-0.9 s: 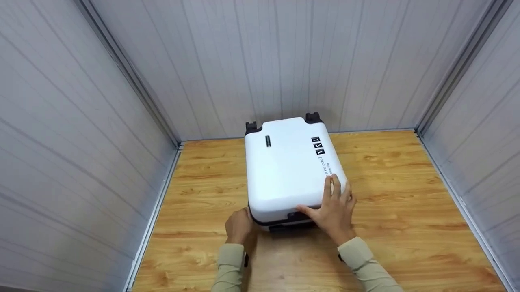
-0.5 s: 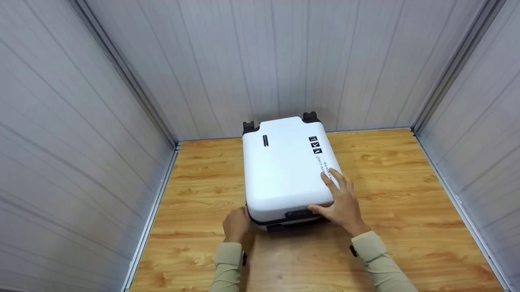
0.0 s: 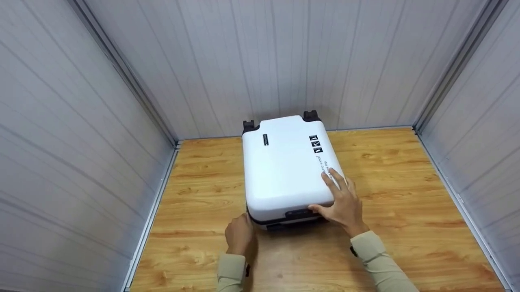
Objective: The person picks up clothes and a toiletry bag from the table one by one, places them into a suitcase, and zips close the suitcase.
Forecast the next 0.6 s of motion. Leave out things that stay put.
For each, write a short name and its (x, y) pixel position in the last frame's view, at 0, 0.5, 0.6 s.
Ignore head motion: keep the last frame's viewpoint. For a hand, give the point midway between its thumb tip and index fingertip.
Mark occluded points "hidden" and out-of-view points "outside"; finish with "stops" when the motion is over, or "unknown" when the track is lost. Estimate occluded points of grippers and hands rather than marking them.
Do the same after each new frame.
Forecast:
left hand: (246, 219) (257, 236) (259, 237)

